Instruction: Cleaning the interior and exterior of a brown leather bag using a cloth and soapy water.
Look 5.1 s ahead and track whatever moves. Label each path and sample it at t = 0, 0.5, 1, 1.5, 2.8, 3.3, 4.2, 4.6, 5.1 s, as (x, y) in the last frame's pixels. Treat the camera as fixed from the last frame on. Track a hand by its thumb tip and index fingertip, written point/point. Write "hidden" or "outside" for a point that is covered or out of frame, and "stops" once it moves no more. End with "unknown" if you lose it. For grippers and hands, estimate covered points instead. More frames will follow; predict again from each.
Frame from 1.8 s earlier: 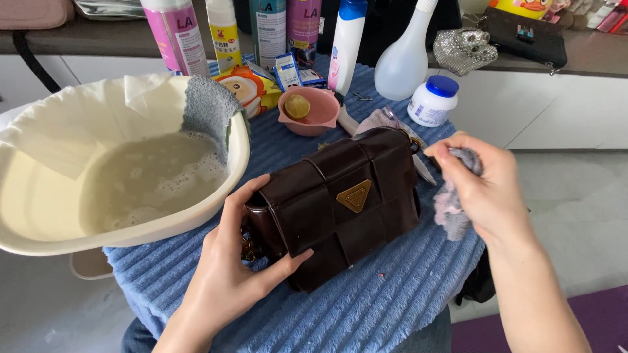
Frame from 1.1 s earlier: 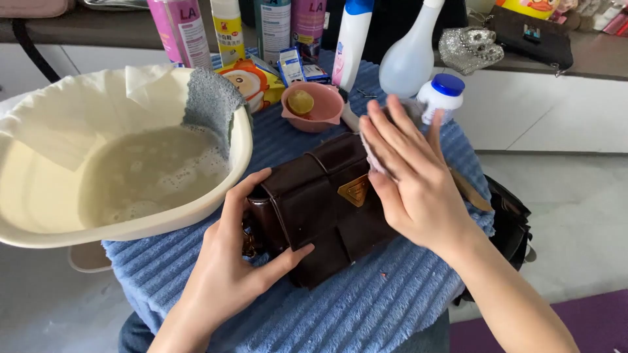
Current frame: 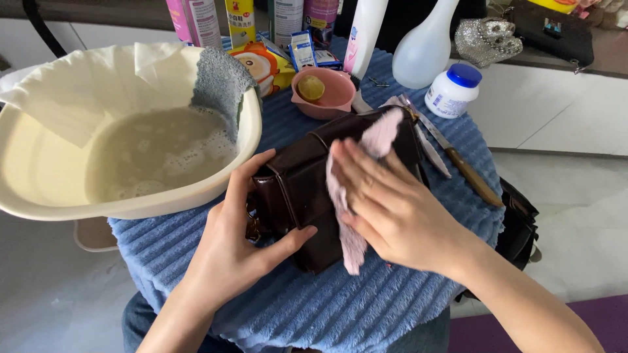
brown leather bag: (319, 191) (337, 192) (334, 190) (355, 196) (343, 199) (352, 194) (388, 182) (349, 187) (331, 169)
pink and grey cloth: (353, 181) (402, 212) (339, 169) (388, 246) (393, 163) (380, 212) (397, 241) (362, 99) (341, 64)
left hand: (311, 233)/(274, 156) (312, 235)/(276, 155) (307, 238)/(271, 155) (320, 256)/(292, 171) (321, 236)/(329, 188) (322, 245)/(324, 181) (312, 34)/(289, 104) (287, 53)/(279, 113) (309, 84)/(358, 65)
right hand: (345, 216)/(333, 169) (413, 229)/(396, 204) (333, 218)/(300, 206) (403, 276)/(377, 285) (375, 199)/(361, 196) (372, 246)/(361, 243) (411, 266)/(396, 269) (408, 159)/(365, 104) (356, 114)/(339, 64)

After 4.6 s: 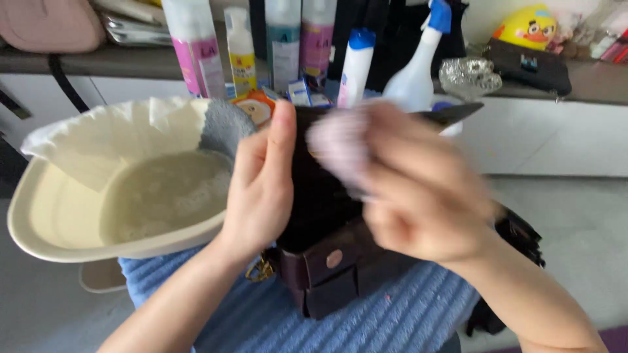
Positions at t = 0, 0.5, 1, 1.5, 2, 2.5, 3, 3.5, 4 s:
brown leather bag: (339, 221) (322, 205) (332, 190) (322, 205) (330, 197) (331, 189) (330, 192) (335, 168) (332, 188)
pink and grey cloth: (343, 147) (325, 119) (307, 165) (333, 135) (342, 145) (336, 132) (310, 154) (309, 182) (338, 166)
left hand: (282, 110)/(276, 158) (300, 135)/(341, 116) (283, 122)/(319, 81) (268, 130)/(335, 100) (294, 125)/(326, 100) (287, 124)/(325, 110) (279, 114)/(316, 80) (272, 109)/(313, 80) (271, 110)/(305, 81)
right hand: (384, 196)/(348, 150) (339, 160)/(324, 118) (326, 193)/(310, 171) (312, 176)/(295, 159) (343, 174)/(328, 163) (344, 163)/(330, 134) (318, 189)/(303, 167) (323, 206)/(293, 211) (334, 199)/(342, 181)

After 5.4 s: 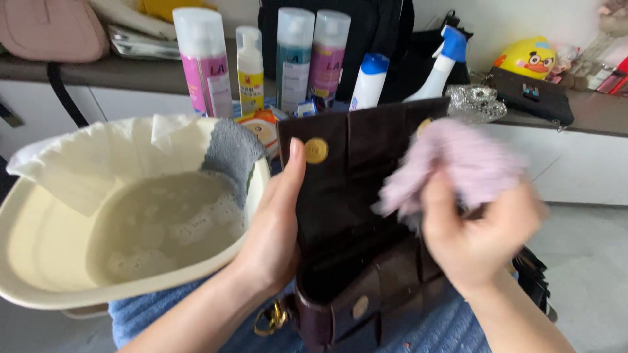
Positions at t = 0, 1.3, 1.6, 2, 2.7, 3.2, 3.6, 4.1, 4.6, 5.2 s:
brown leather bag: (363, 226) (348, 225) (353, 224) (358, 228) (368, 232) (374, 237) (377, 232) (367, 231) (366, 225) (360, 231)
pink and grey cloth: (453, 167) (361, 213) (382, 224) (405, 201) (419, 114) (436, 144) (517, 130) (430, 192) (442, 191) (429, 198)
left hand: (298, 141)/(341, 140) (268, 138)/(307, 129) (269, 139)/(298, 130) (270, 139)/(308, 124) (283, 146)/(333, 134) (287, 146)/(335, 138) (283, 146)/(334, 134) (281, 144)/(333, 139) (275, 143)/(287, 150) (281, 141)/(292, 145)
right hand: (434, 161)/(431, 169) (388, 228)/(366, 237) (400, 232)/(383, 240) (427, 197)/(440, 224) (414, 161)/(416, 172) (443, 174)/(455, 195) (538, 160)/(514, 167) (443, 209)/(456, 227) (465, 217)/(458, 213) (440, 199)/(437, 212)

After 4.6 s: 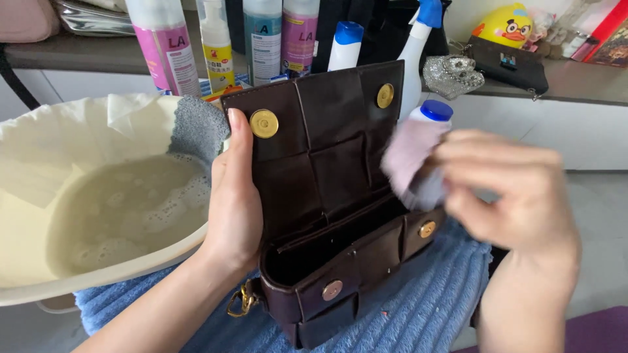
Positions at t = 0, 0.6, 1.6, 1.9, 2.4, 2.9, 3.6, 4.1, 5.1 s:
brown leather bag: (339, 201) (333, 208) (340, 274) (339, 248) (341, 217) (351, 197) (347, 217) (359, 217) (373, 224)
pink and grey cloth: (414, 162) (402, 170) (349, 267) (383, 284) (368, 237) (310, 267) (419, 237) (363, 304) (362, 287)
left hand: (232, 117)/(254, 127) (237, 114)/(259, 121) (268, 237)/(286, 249) (335, 302)/(297, 157) (320, 295)/(307, 149) (313, 284)/(313, 154) (319, 280)/(310, 178) (336, 308)/(308, 175) (300, 264)/(306, 170)
right hand: (436, 186)/(430, 183) (413, 170)/(411, 183) (360, 261)/(368, 256) (370, 315)/(401, 288) (353, 221)/(370, 231) (292, 276)/(327, 250) (417, 222)/(424, 231) (337, 291)/(372, 295) outside/(377, 305)

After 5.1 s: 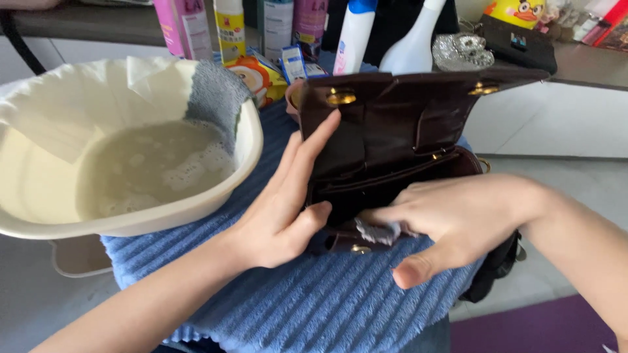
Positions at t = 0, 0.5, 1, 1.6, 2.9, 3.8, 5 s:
brown leather bag: (392, 167) (388, 158) (378, 161) (377, 162) (379, 151) (373, 161) (369, 156)
pink and grey cloth: (378, 230) (357, 242) (398, 218) (440, 192) (397, 206) (451, 157) (355, 149)
right hand: (395, 280)/(389, 252) (343, 222)/(385, 240) (380, 216)/(408, 236) (445, 186)/(408, 168) (391, 201)/(356, 209) (466, 128)/(463, 124) (364, 171)/(364, 157)

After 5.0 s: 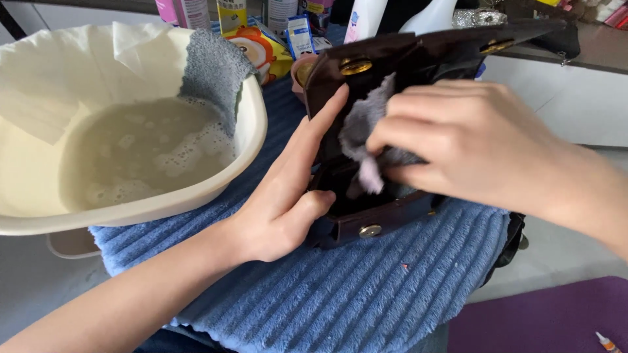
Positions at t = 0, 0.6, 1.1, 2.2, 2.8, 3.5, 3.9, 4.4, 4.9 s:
brown leather bag: (392, 147) (402, 148) (407, 131) (405, 124) (397, 123) (402, 120) stops
pink and grey cloth: (373, 137) (458, 128) (379, 161) hidden (379, 167) (435, 158) (473, 100) (390, 181) (403, 196)
left hand: (325, 195)/(342, 96) (327, 200)/(348, 96) (341, 195)/(356, 102) (367, 145)/(381, 85) (371, 150)/(376, 87) (373, 149)/(381, 86) (374, 145)/(379, 83) stops
right hand: (383, 162)/(383, 147) (471, 126)/(475, 119) (428, 153)/(407, 171) (389, 168)/(347, 174) (439, 159)/(407, 162) (456, 144)/(491, 169) (458, 120)/(511, 128) (391, 191)/(377, 199) (366, 241)/(415, 220)

